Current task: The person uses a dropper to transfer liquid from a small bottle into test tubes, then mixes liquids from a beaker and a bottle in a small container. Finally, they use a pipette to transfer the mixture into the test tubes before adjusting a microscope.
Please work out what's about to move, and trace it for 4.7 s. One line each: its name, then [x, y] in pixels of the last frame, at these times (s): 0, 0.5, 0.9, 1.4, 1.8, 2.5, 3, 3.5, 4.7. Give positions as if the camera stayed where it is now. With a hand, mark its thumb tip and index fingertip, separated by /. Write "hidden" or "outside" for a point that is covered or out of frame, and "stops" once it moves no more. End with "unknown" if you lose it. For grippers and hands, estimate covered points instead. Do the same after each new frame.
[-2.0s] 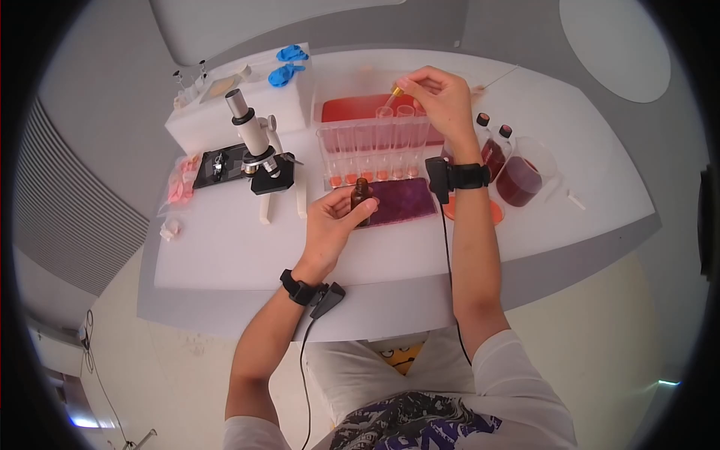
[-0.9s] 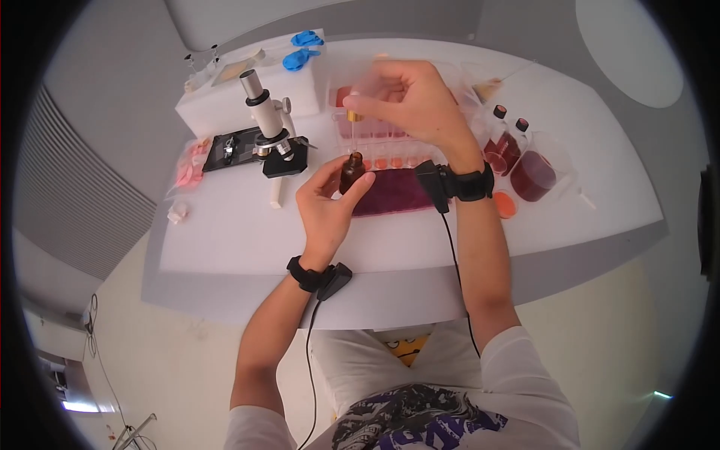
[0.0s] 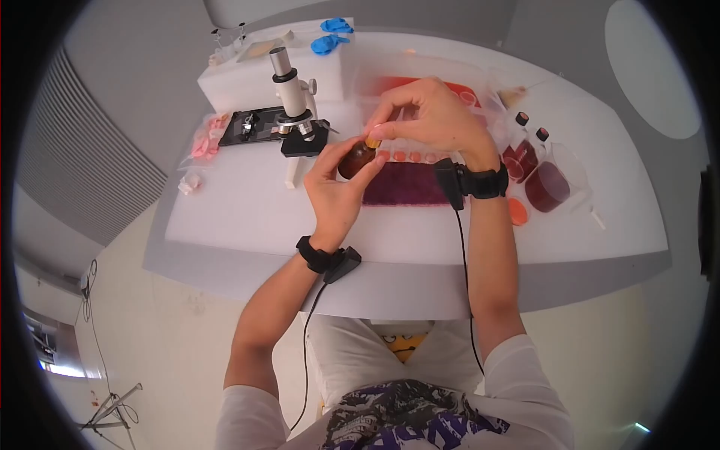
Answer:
small amber glass bottle: [356, 160] [377, 161] [384, 166] [384, 165] [385, 165] [385, 166] [386, 166] [383, 164] [365, 158]
glass dropper with gold collar and white bulb: [371, 142] [410, 103] [450, 72] [450, 73] [449, 73] [448, 74] [447, 75] [443, 75] [375, 135]
left hand: [377, 160]/[362, 139] [392, 168]/[387, 148] [395, 172]/[394, 157] [395, 173]/[394, 158] [397, 174]/[395, 158] [396, 174]/[394, 157] [397, 175]/[395, 158] [396, 172]/[395, 156] [382, 160]/[372, 140]
right hand: [376, 133]/[379, 129] [415, 90]/[415, 89] [457, 58]/[463, 61] [456, 60]/[463, 63] [455, 60]/[461, 64] [454, 62]/[460, 64] [453, 63]/[460, 66] [448, 64]/[454, 67] [375, 119]/[383, 114]

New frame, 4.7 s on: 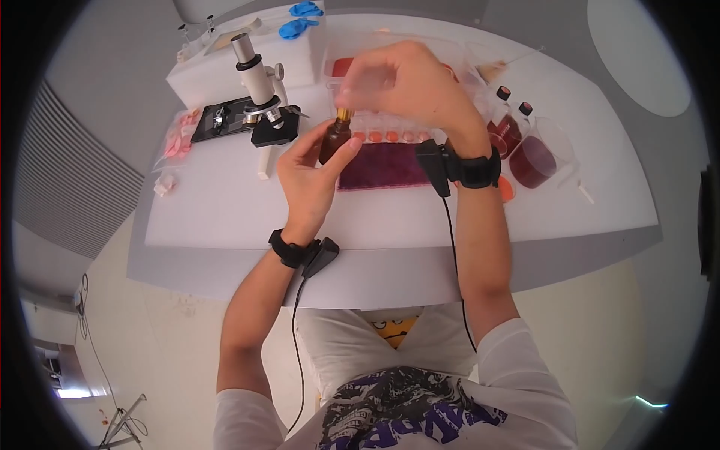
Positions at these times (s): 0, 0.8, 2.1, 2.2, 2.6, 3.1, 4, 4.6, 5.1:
small amber glass bottle: [335, 141] [351, 147] stops
glass dropper with gold collar and white bulb: [343, 115] [375, 75] [444, 44] stops
left hand: [354, 142]/[343, 122] [368, 152]/[360, 130] [375, 155]/[370, 135] stops
right hand: [342, 97]/[350, 91] [379, 64]/[382, 64] [452, 30]/[456, 33] stops

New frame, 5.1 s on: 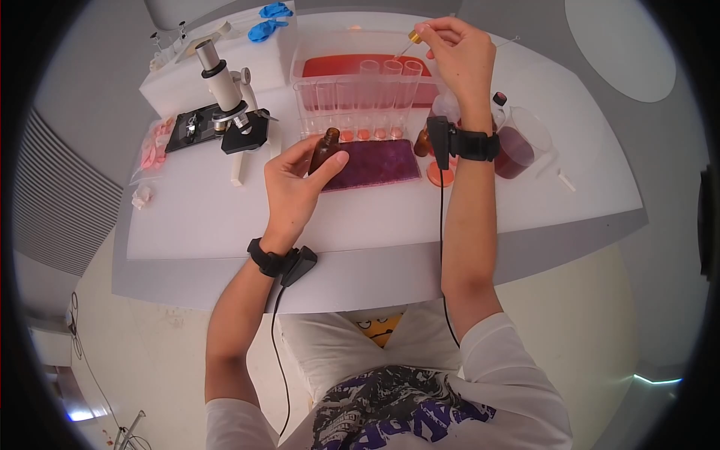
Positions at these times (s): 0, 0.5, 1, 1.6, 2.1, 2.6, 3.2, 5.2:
small amber glass bottle: [324, 151] [324, 151] [324, 150] [324, 150] [316, 147] [287, 148] [288, 146] [315, 149]
glass dropper with gold collar and white bulb: [412, 40] [410, 41] [408, 44] [405, 44] [372, 37] [291, 125] [300, 111] [433, 44]
left hand: [341, 156]/[335, 136] [341, 157]/[335, 137] [340, 156]/[334, 136] [340, 156]/[334, 137] [334, 151]/[324, 129] [309, 140]/[288, 117] [313, 141]/[292, 117] [333, 151]/[322, 130]
right hand: [417, 25]/[423, 27] [416, 25]/[422, 27] [411, 28]/[413, 25] [408, 29]/[412, 28] [381, 13]/[385, 22] [290, 109]/[297, 106] [307, 99]/[309, 94] [437, 28]/[446, 32]

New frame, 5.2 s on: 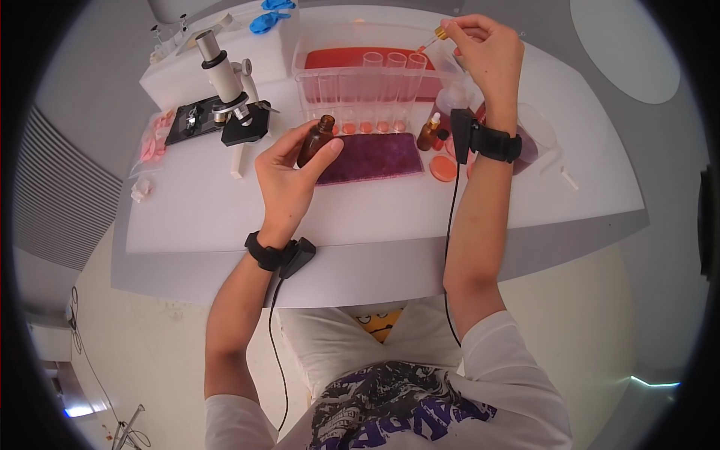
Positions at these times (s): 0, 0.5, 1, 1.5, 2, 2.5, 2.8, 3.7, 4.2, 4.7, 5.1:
small amber glass bottle: [316, 141] [316, 140] [316, 140] [313, 139] [304, 137] [290, 140] [292, 141] [310, 140] stops
glass dropper with gold collar and white bulb: [438, 37] [436, 38] [434, 43] [394, 34] [319, 84] [304, 120] [305, 119] [446, 35] [438, 37] stops
left hand: [335, 144]/[324, 122] [334, 145]/[323, 121] [335, 145]/[324, 121] [331, 141]/[319, 120] [324, 138]/[309, 117] [314, 136]/[292, 109] [318, 136]/[296, 111] [331, 141]/[317, 122] [331, 144]/[318, 121] [336, 145]/[322, 124] [337, 145]/[323, 124]
right hand: [443, 21]/[452, 25] [441, 22]/[450, 26] [439, 28]/[445, 29] [408, 13]/[411, 17] [320, 65]/[325, 62] [313, 106]/[320, 105] [316, 109]/[317, 103] [451, 22]/[463, 25] [443, 26]/[452, 26] stops

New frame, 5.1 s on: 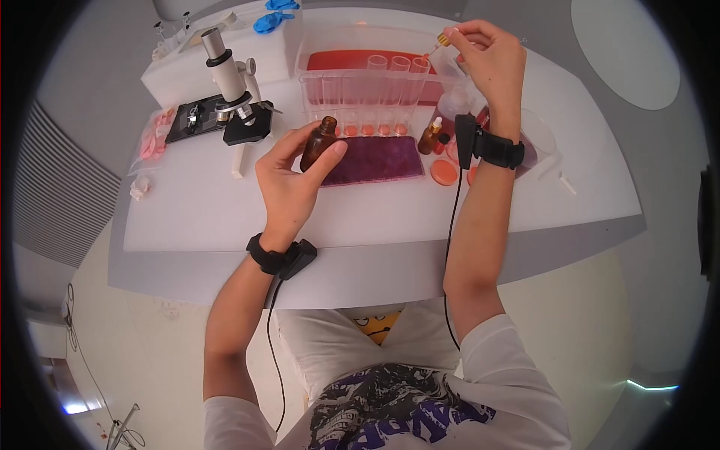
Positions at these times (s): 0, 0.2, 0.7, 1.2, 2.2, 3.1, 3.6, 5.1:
small amber glass bottle: [318, 143] [319, 143] [318, 143] [320, 143] [310, 141] [294, 141] [307, 141] [327, 146]
glass dropper with gold collar and white bulb: [441, 43] [441, 43] [439, 43] [439, 45] [332, 75] [306, 120] [317, 104] [449, 36]
left hand: [341, 147]/[328, 126] [341, 146]/[327, 126] [337, 147]/[324, 125] [337, 149]/[325, 125] [331, 143]/[316, 119] [317, 137]/[297, 112] [329, 143]/[312, 118] [346, 151]/[336, 129]
right hand: [446, 31]/[454, 32] [446, 30]/[453, 32] [444, 30]/[451, 32] [443, 31]/[450, 33] [334, 53]/[343, 56] [310, 107]/[315, 100] [325, 93]/[330, 86] [457, 25]/[465, 27]

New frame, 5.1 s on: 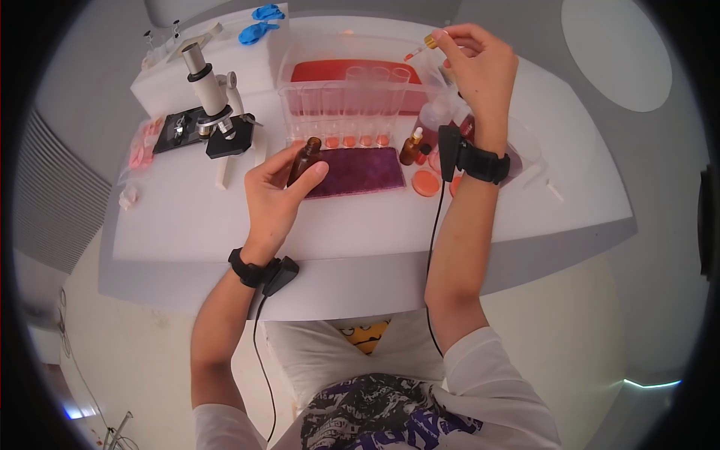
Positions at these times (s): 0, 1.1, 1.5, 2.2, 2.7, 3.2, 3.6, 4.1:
small amber glass bottle: [304, 161] [306, 162] [305, 162] [306, 162] [300, 159] [287, 157] [292, 160] [299, 164]
glass dropper with gold collar and white bulb: [428, 45] [422, 51] [419, 55] [416, 57] [349, 69] [287, 135] [299, 136] [303, 141]
left hand: [322, 166]/[313, 143] [323, 169]/[316, 145] [323, 169]/[316, 145] [323, 169]/[316, 143] [318, 165]/[310, 138] [303, 155]/[298, 131] [305, 155]/[308, 133] [312, 161]/[318, 141]
right hand: [435, 34]/[444, 35] [431, 39]/[437, 42] [427, 43]/[432, 45] [423, 45]/[430, 46] [358, 50]/[365, 51] [298, 126]/[297, 124] [305, 126]/[308, 116] [302, 141]/[318, 129]

